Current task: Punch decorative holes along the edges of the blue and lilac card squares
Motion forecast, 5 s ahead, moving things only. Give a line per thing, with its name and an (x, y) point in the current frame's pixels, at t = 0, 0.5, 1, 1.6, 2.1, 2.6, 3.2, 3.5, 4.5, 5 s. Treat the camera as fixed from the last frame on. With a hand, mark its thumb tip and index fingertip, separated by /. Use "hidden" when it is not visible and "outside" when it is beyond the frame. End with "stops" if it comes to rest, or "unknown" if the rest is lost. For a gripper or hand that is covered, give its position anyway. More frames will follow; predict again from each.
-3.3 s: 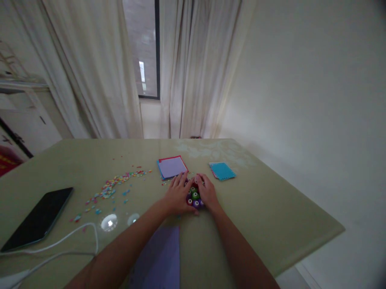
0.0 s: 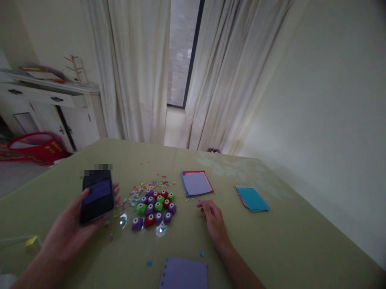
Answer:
left hand: (95, 196)/(107, 186) (75, 192)/(106, 183) (81, 193)/(101, 184) (79, 194)/(105, 181) (82, 193)/(104, 178) (91, 195)/(104, 184) (114, 203)/(115, 188) (114, 201)/(118, 190) (106, 206)/(114, 186) (102, 201)/(113, 185)

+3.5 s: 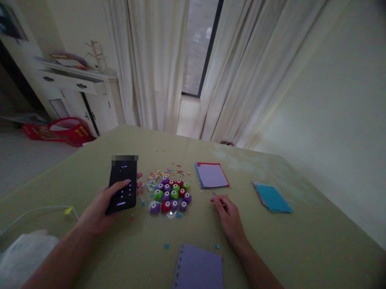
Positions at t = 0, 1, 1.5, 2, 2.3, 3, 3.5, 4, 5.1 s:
black smartphone: (122, 184) (123, 181) (123, 181) (125, 180) (126, 179) (126, 176) (125, 175) (128, 174) (121, 182)
left hand: (133, 185)/(137, 174) (127, 189)/(133, 171) (123, 183)/(132, 169) unknown

